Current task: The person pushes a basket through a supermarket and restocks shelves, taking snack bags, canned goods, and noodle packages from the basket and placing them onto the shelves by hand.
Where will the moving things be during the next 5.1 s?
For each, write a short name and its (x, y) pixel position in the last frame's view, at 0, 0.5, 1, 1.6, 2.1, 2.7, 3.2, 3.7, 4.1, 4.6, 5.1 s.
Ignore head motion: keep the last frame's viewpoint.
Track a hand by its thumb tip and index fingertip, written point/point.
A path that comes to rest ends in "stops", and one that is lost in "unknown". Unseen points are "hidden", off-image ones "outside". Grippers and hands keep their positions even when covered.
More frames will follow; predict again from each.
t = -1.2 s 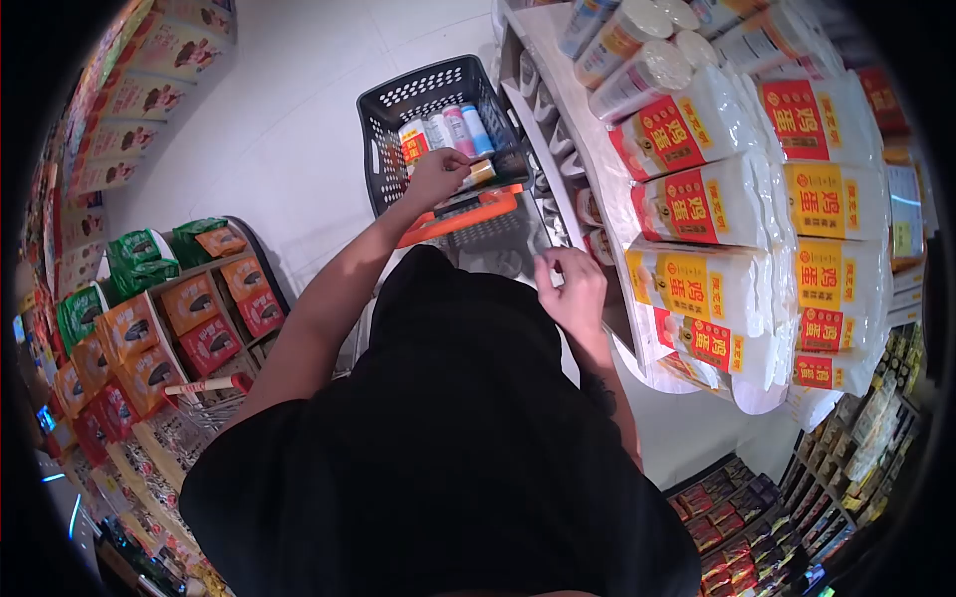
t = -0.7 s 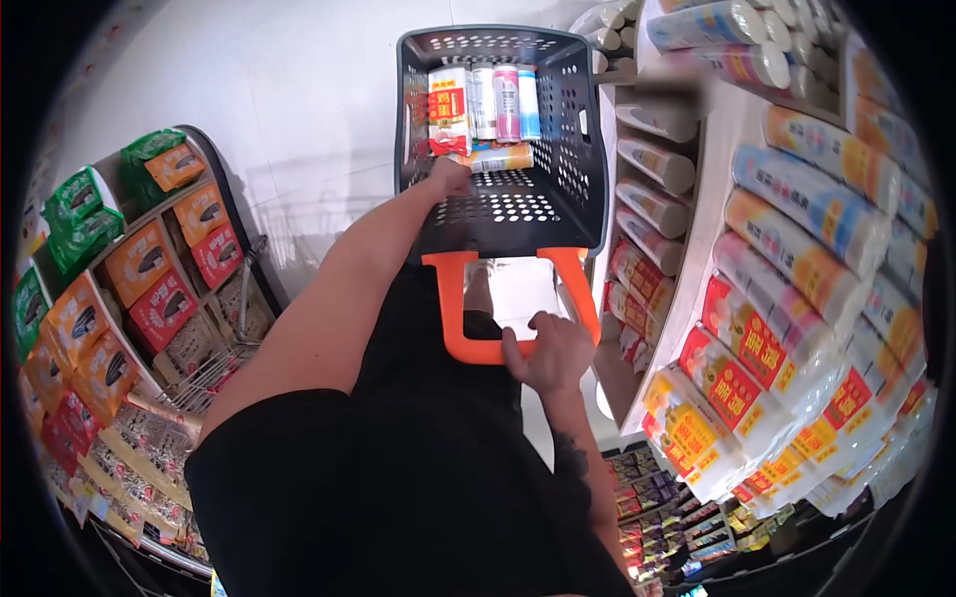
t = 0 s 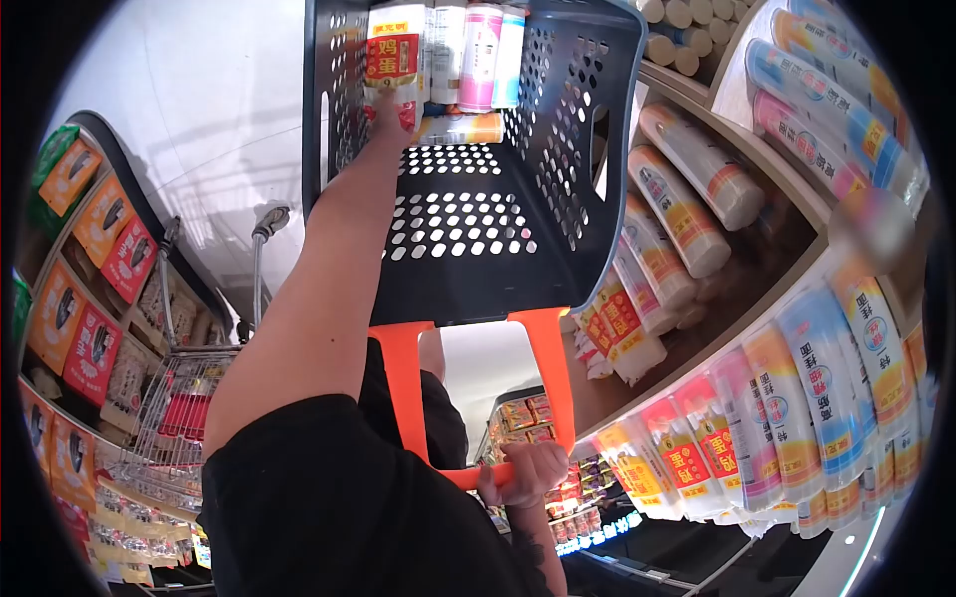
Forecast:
black shopping basket with orange handle: (471, 164) (472, 157) (493, 159) (493, 159) (493, 159) (493, 159) (493, 159) (493, 159) (493, 159) (493, 159) (475, 169)
white egg noodle package with red label: (393, 63) (402, 59) (557, 438) outside (675, 552) (677, 528) (678, 498) (683, 474) (683, 468) (678, 484) (683, 483)
left hand: (388, 90)/(391, 106) (412, 87)/(404, 86) (469, 354)/(468, 308) outside/(619, 576) (676, 511)/(705, 500) (685, 471)/(702, 457) (676, 473)/(704, 459) (649, 453)/(684, 436) (655, 441)/(677, 437) (645, 463)/(685, 454) (472, 467)/(467, 450)
right hand: (491, 459)/(508, 449) (494, 463)/(510, 458) (512, 496)/(523, 470) outside/(692, 583) (676, 549)/(693, 535) (683, 530)/(684, 526) (665, 538)/(662, 541) (617, 463)/(605, 465) (622, 454)/(610, 442) (613, 466)/(609, 457) (541, 517)/(558, 522)

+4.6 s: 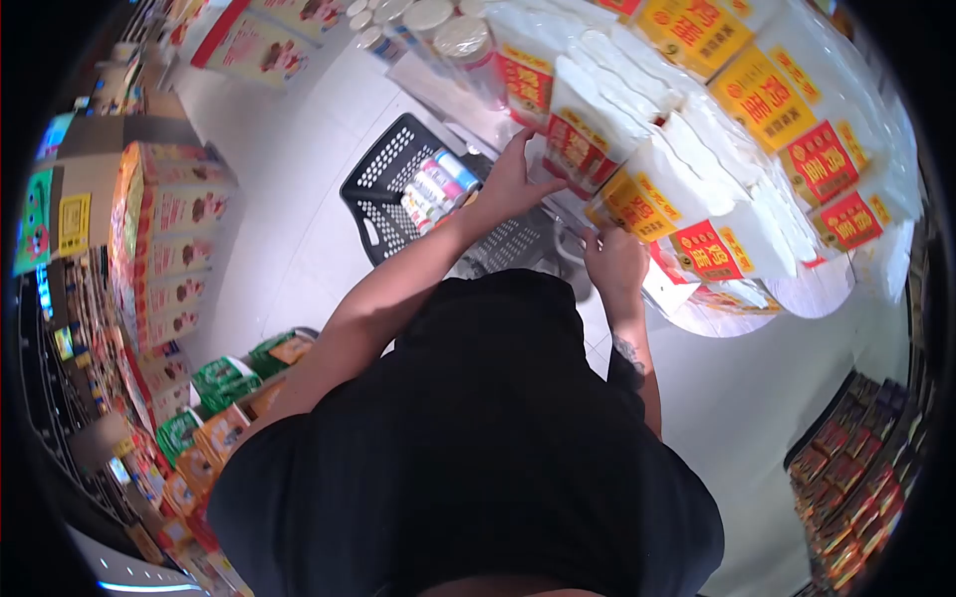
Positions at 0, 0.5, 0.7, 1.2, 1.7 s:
black shopping basket with orange handle: (421, 197) (411, 201) (415, 200) (403, 179) (365, 140)
left hand: (561, 182)/(533, 132) (414, 280)/(402, 266) (414, 275)/(410, 276) (384, 233)/(383, 236) (327, 169)/(327, 172)
right hand: (589, 231)/(602, 238) (411, 252)/(404, 237) (426, 257)/(424, 245) (397, 215)/(399, 204) (337, 155)/(345, 145)

